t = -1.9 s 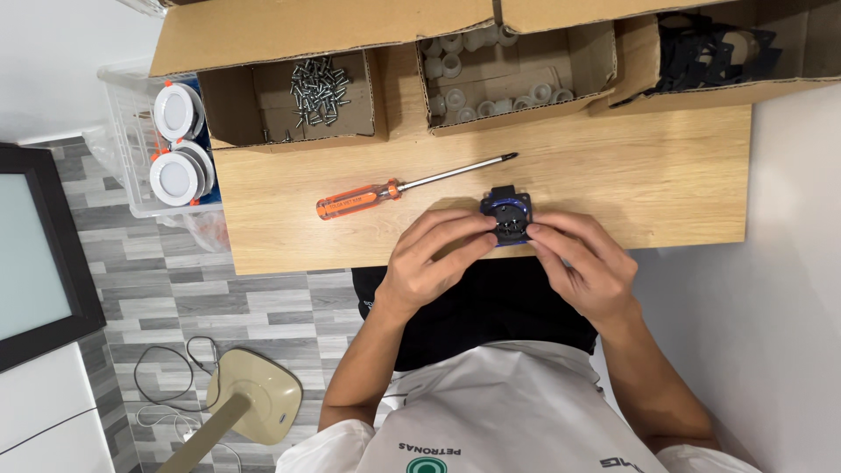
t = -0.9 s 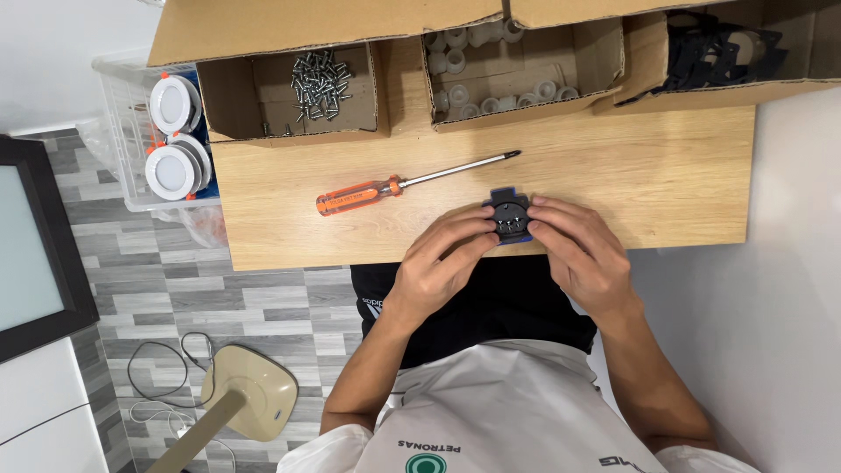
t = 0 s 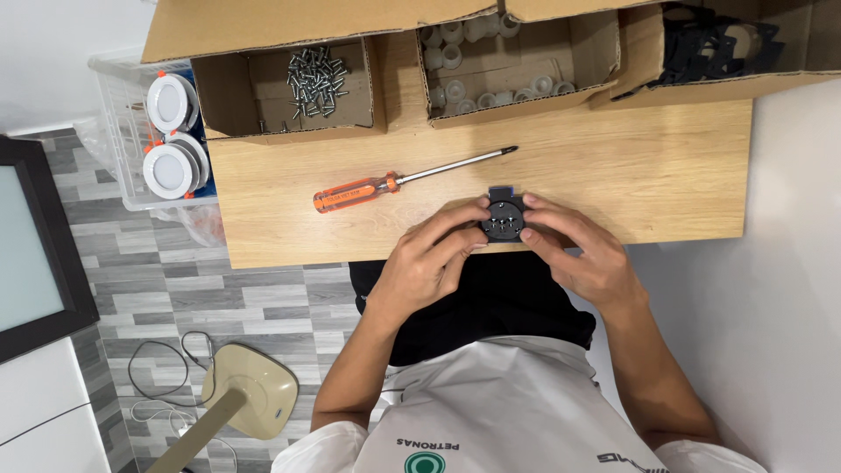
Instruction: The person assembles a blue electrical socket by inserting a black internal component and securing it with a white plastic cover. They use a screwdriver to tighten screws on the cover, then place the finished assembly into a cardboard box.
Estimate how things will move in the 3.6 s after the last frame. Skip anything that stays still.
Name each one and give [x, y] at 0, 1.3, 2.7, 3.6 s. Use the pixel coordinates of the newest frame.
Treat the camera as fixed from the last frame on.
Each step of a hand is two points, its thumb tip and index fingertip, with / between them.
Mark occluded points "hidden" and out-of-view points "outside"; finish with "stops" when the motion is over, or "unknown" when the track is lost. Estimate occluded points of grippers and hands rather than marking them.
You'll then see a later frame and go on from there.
blue socket with flip lid and black core: [502, 217] [496, 227] [494, 231] [518, 226]
black square gasket: [502, 215] [496, 224] [494, 232] [518, 224]
left hand: [487, 234]/[493, 238] [494, 248]/[461, 236] [491, 249]/[472, 227] [503, 229]/[502, 218]
right hand: [528, 220]/[518, 230] [519, 244]/[511, 246] [515, 213]/[514, 210] [535, 214]/[539, 205]

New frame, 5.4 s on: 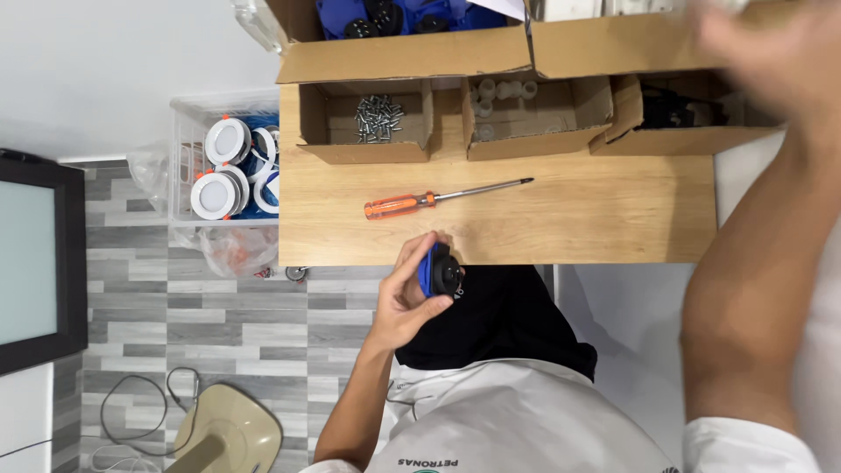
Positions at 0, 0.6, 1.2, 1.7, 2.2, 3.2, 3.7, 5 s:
blue socket with flip lid and black core: [440, 272] [525, 240] [540, 236] [542, 236] [541, 235] [538, 233] [532, 234] [528, 234]
white plastic socket housing: hidden [547, 232] [548, 232] [545, 234] [542, 234] [533, 237] [527, 240] [521, 239]
left hand: [450, 298]/[434, 237] [545, 278]/[517, 223] [554, 266]/[545, 227] [556, 264]/[548, 227] [555, 263]/[548, 229] [550, 255]/[544, 231] [543, 258]/[541, 213] [549, 265]/[518, 205]
right hand: [715, 16]/outside [542, 264]/[560, 190] [546, 266]/[551, 193] [545, 264]/[554, 195] [544, 264]/[553, 194] [561, 266]/[560, 179] [538, 106]/[551, 121] [592, 225]/[603, 211]

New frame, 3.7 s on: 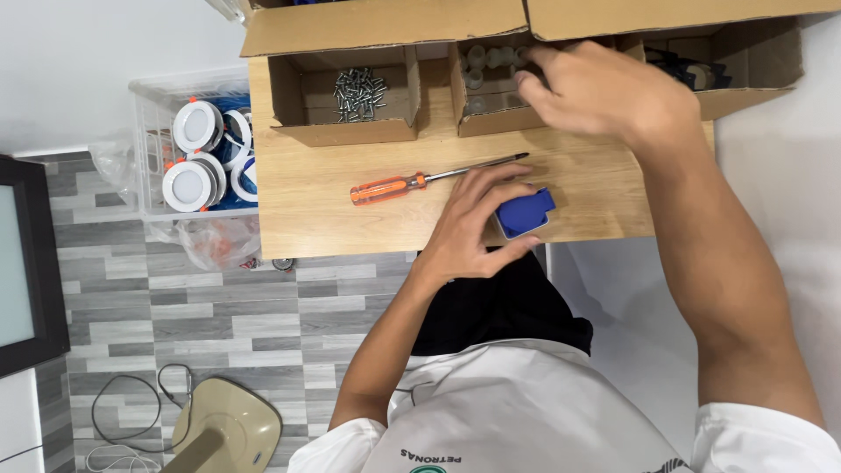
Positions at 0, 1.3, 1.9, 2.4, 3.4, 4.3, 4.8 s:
small white threaded cable gland: hidden [590, 186] [562, 212] [552, 217] [553, 215] [555, 229] [549, 224]
left hand: [536, 237]/[533, 190] [541, 243]/[509, 183] [535, 239]/[520, 182] [537, 242]/[521, 185] [533, 243]/[521, 194] [539, 237]/[530, 199] [541, 239]/[529, 194]
right hand: [527, 74]/[540, 90] [586, 200]/[597, 184] [561, 222]/[565, 201] [551, 222]/[551, 206] [563, 229]/[556, 205] [556, 226]/[549, 229] [550, 232]/[544, 216]

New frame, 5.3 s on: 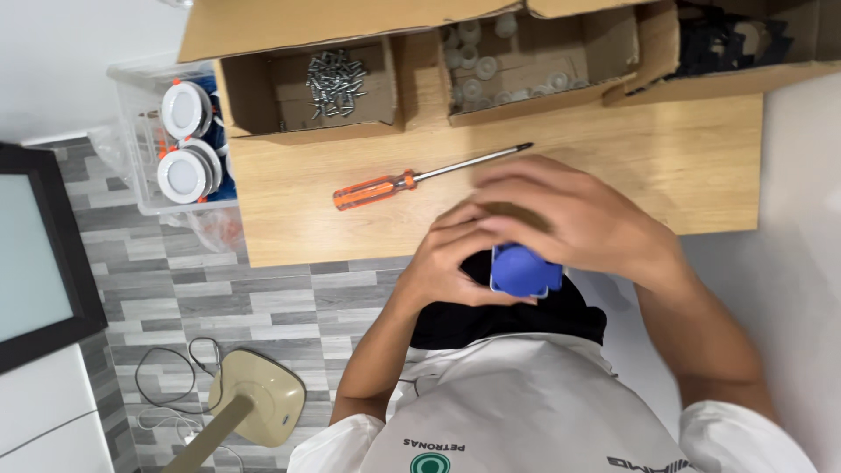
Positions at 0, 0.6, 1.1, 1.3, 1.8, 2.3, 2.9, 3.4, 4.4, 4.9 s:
blue socket with flip lid and black core: [524, 271] [517, 284] [517, 261] [514, 243] [505, 218] [505, 218] [508, 216] [500, 221] stops
white plastic socket housing: [515, 269] [507, 279] [506, 261] [505, 246] [488, 226] stops
orange-handled screwdriver: [415, 177] [422, 176] [421, 176] [469, 87] [397, 62] [401, 63] [616, 129] [664, 219] [633, 243] [666, 220]
small silver screw: hidden hidden hidden hidden hidden hidden [394, 129] [460, 220] [444, 269] [496, 270]
left hand: [528, 292]/[515, 239] [522, 308]/[519, 255] [529, 293]/[513, 225] [532, 278]/[510, 213] [520, 238]/[492, 190] [520, 234]/[494, 188] [525, 240]/[493, 187] [461, 249]/[445, 206] [449, 268]/[444, 268] [495, 288]/[483, 284]
right hand: [491, 217]/[476, 199] [379, 208]/[365, 191] [422, 205]/[389, 147] [468, 127]/[466, 69] [398, 87]/[441, 76] [404, 90]/[441, 64] [720, 149]/[702, 110] [784, 240]/[812, 215] [732, 265]/[793, 230] [779, 218]/[735, 174]

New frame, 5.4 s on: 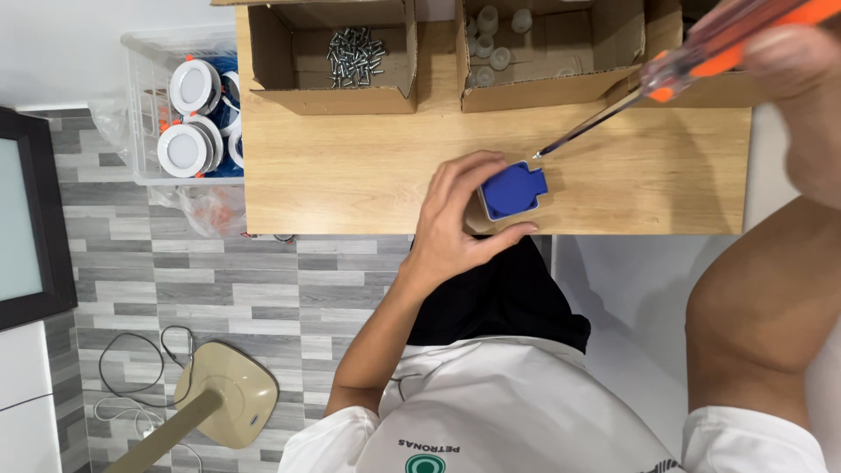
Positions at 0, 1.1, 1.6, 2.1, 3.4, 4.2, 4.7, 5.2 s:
orange-handled screwdriver: [660, 81] [614, 111] [606, 114] [604, 117] [603, 137] [603, 137] [598, 128] [602, 144]
small silver screw: [535, 156] [534, 164] [535, 165] [537, 164] [539, 167] [547, 167] stops
right hand: [767, 53]/[730, 40] [647, 97]/[628, 63] [594, 126]/outside [586, 150]/outside [639, 145]/[620, 47] [639, 148]/[636, 30] [552, 139]/[626, 27] [627, 155]/[597, 91]

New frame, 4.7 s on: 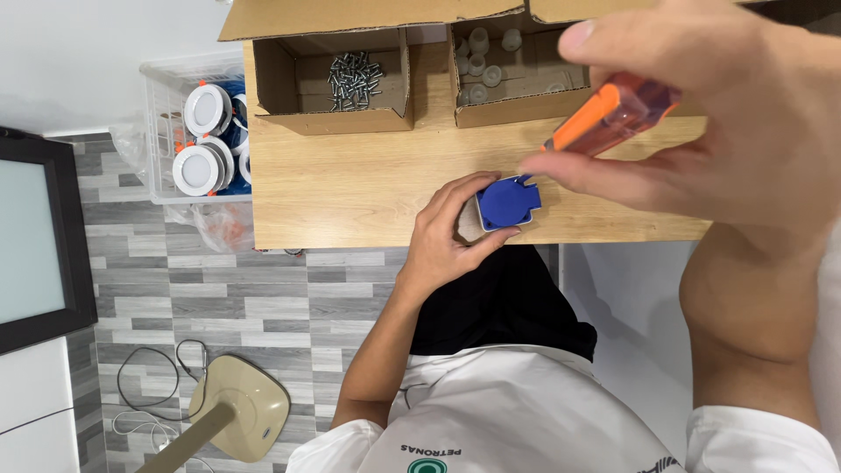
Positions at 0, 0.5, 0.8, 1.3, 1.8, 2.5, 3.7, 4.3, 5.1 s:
orange-handled screwdriver: [565, 142] [566, 158] [562, 150] [561, 170] [553, 163] [551, 155] [634, 138] [401, 57] [458, 98]
small silver screw: [518, 180] [518, 181] [518, 182] [517, 182] [518, 184] [518, 183] [499, 183] hidden hidden
left hand: [518, 230]/[492, 180] [517, 229]/[493, 179] [518, 230]/[493, 180] [517, 231]/[493, 181] [519, 231]/[492, 181] [521, 232]/[494, 182] [522, 220]/[476, 193] stops
right hand: [525, 154]/[581, 51] [592, 167]/[557, 110] [532, 173]/[585, 78] [599, 174]/[574, 102] [566, 176]/[561, 74] [544, 179]/[561, 63] [699, 173]/[714, 115] [426, 74]/[460, 49] [499, 120]/[562, 107]

